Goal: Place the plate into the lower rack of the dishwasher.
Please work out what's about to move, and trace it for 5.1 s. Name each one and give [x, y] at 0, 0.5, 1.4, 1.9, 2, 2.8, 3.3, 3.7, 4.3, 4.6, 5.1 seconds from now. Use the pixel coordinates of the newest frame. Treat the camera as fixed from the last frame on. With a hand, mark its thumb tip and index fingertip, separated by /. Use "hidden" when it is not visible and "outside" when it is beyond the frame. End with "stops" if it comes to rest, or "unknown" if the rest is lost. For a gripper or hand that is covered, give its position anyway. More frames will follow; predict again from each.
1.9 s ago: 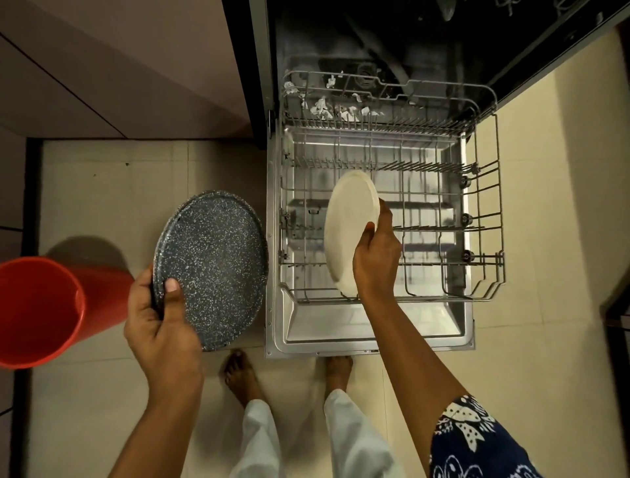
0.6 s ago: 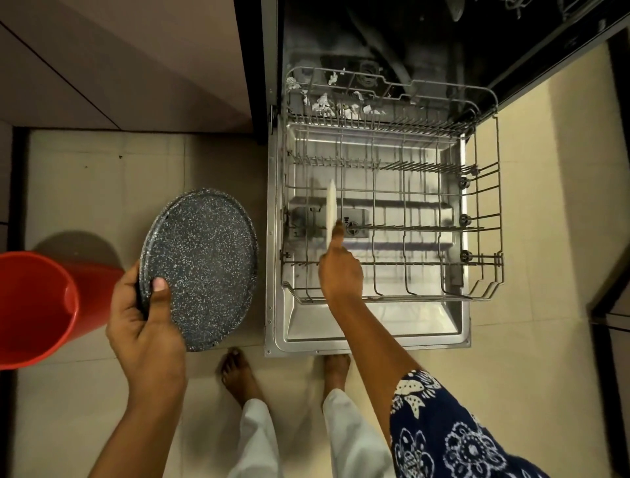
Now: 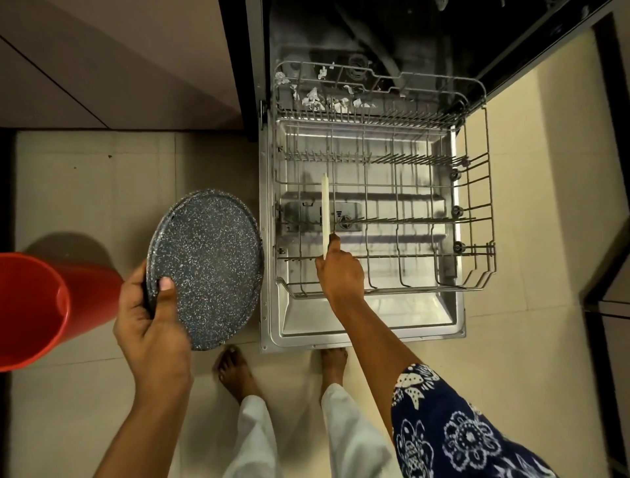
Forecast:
white plate: [326, 225] [320, 215] [323, 228] [320, 228] [320, 228] [316, 228] [317, 227] [317, 228] [307, 231] stops
grey speckled plate: [205, 269] [245, 288] [371, 227] [354, 211] [356, 221] [337, 215] [337, 215] [336, 213] [326, 217] [322, 231] [322, 231]
left hand: [166, 277]/[159, 258] [175, 287]/[175, 273] [315, 248]/[312, 233] [320, 261]/[317, 251] [319, 253]/[320, 252] [303, 244]/[298, 224] [310, 257]/[309, 242] [302, 254]/[308, 243] [296, 260]/[291, 243] outside unknown
right hand: [321, 255]/[336, 232] [308, 266]/[313, 248] [395, 242]/[403, 227] [370, 226]/[378, 203] [375, 228]/[384, 205] [342, 231]/[352, 209] [338, 231]/[357, 204] [341, 231]/[347, 216] [333, 245]/[362, 203] outside unknown

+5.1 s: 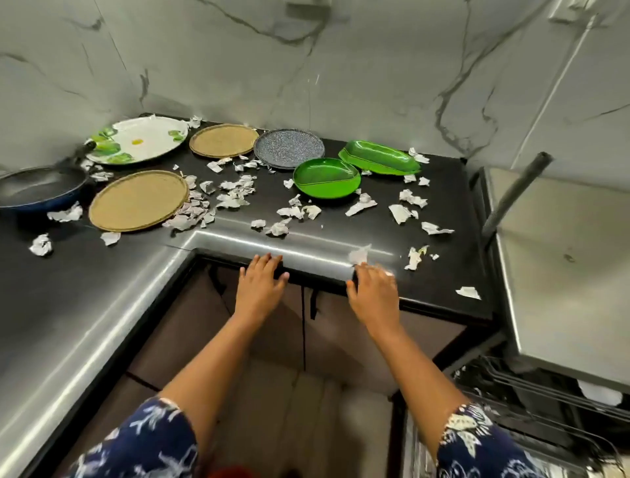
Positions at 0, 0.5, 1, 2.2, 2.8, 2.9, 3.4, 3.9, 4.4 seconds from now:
round green plate: [327, 178] [327, 178] [326, 177] [310, 158] [290, 255] [293, 312] outside [384, 463] [373, 451]
green leaf-shaped plate: [379, 158] [379, 158] [379, 158] [372, 160] [417, 224] [439, 292] outside [480, 451] [450, 424]
left hand: [286, 273]/[278, 255] [280, 234]/[275, 241] [300, 184]/[294, 178] [289, 174]/[285, 161] [249, 268]/[251, 248] [247, 317]/[250, 301] outside/[325, 470] [355, 469]/[358, 461] [348, 457]/[349, 450]
right hand: [351, 285]/[357, 273] [359, 241]/[363, 250] [353, 179]/[358, 182] [373, 147]/[384, 138] [452, 208]/[465, 197] [478, 282]/[495, 274] outside [499, 446]/[502, 443] [460, 427]/[463, 418]

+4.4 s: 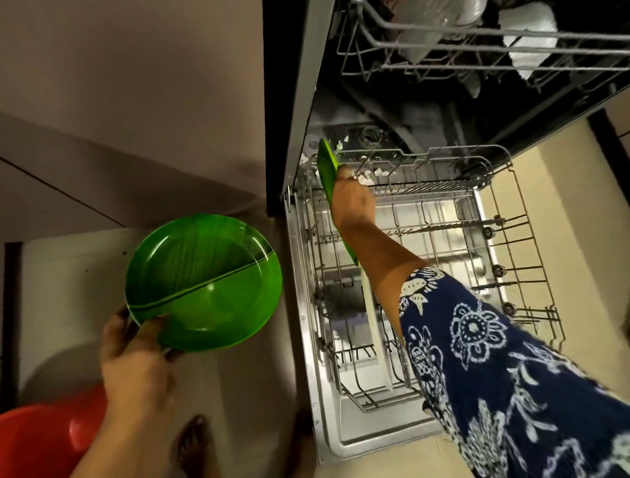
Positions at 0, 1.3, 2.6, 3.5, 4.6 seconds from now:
round green plate: [204, 282] [211, 285] [236, 293] [227, 292] [315, 413]
green leaf-shaped plate: [334, 195] [328, 203] [328, 200] [344, 210] [343, 215]
left hand: [157, 313]/[145, 303] [166, 311]/[158, 296] [186, 314]/[178, 294] [181, 315]/[174, 297] [222, 390]/[230, 359]
right hand: [346, 191]/[348, 178] [321, 210]/[336, 208] [338, 222]/[345, 200] [346, 238]/[361, 219] [325, 434]/[336, 397]

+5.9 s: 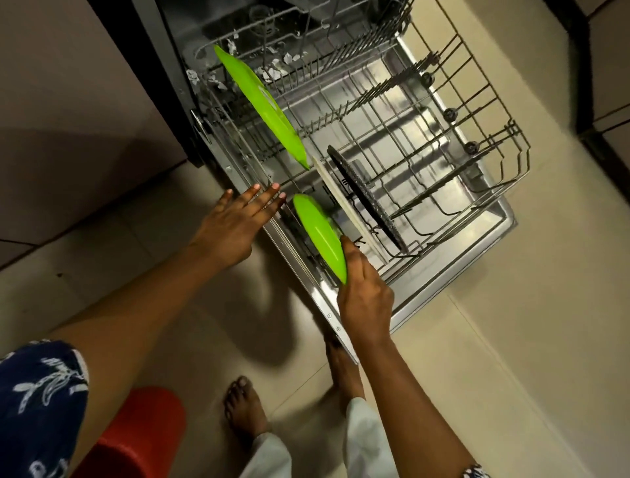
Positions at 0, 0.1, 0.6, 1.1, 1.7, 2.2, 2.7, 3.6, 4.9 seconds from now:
white plate: [348, 211] [348, 211] [348, 211] [348, 211] [348, 211] [348, 211] [348, 211] [407, 185] [448, 174]
grey speckled plate: [367, 199] [367, 199] [367, 199] [367, 199] [367, 199] [367, 199] [367, 199] [427, 167] [461, 161]
round green plate: [321, 237] [325, 227] [317, 226] [319, 226] [307, 216] [319, 227] [332, 238] [350, 224] [365, 217]
left hand: [239, 230]/[282, 187] [240, 230]/[282, 186] [243, 232]/[282, 186] [267, 228]/[283, 187] [268, 229]/[284, 196] [305, 212]/[295, 185] [324, 227]/[305, 197] [333, 230]/[331, 223] [344, 238]/[336, 233]
right hand: [358, 275]/[348, 236] [362, 266]/[353, 225] [335, 259]/[332, 230] [332, 267]/[342, 227] [341, 246]/[332, 216] [334, 267]/[348, 227] [370, 253]/[380, 227] [429, 212]/[435, 207] [463, 203]/[464, 198]

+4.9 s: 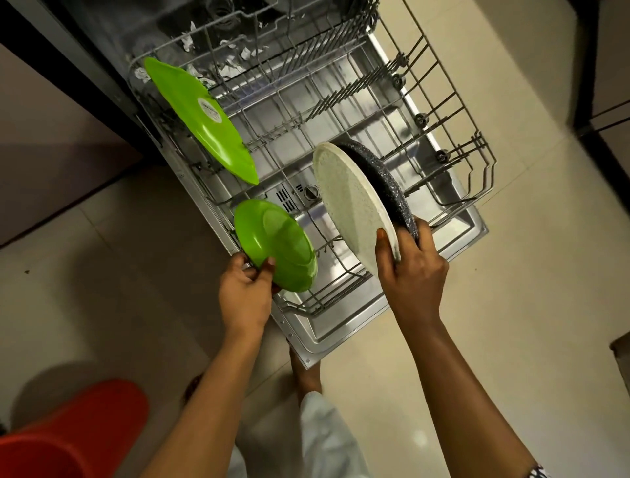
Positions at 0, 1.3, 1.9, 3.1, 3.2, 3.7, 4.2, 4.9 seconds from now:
white plate: [354, 207] [299, 224] [299, 225] [297, 225] stops
grey speckled plate: [383, 187] [342, 209] [364, 190] [333, 203] [334, 204] hidden hidden hidden
round green plate: [275, 245] [280, 259] stops
left hand: [271, 258]/[264, 252] [291, 205]/[275, 184] [306, 241]/[291, 217] [301, 244]/[294, 228] [303, 243]/[292, 228] [220, 197]/[176, 138] unknown
right hand: [380, 233]/[387, 225] [351, 235]/[354, 208] [383, 219]/[383, 180] [349, 210]/[351, 186] [351, 208]/[352, 189] [350, 121]/[342, 95] unknown

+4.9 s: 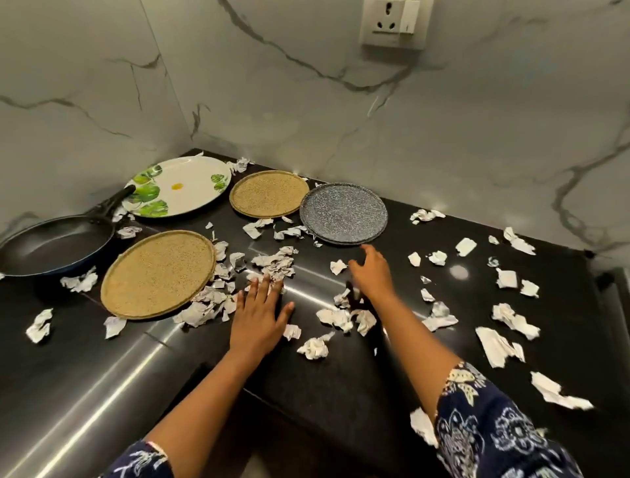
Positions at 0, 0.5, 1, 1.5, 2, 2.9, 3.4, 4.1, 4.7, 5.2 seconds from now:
grey speckled plate: [344, 213] [339, 214] [342, 218] [140, 278] outside outside outside outside outside outside
tan speckled plate: [159, 274] [159, 274] [159, 274] [160, 273] [162, 272] outside hidden outside outside outside
left hand: [291, 303]/[277, 275] [290, 298]/[275, 273] [284, 286]/[268, 259] [74, 296]/[68, 282] outside outside outside outside outside outside
right hand: [351, 262]/[363, 248] [368, 213]/[385, 202] [390, 204]/[390, 196] [224, 225]/[221, 223] [162, 261]/[187, 226] outside/[445, 447] unknown

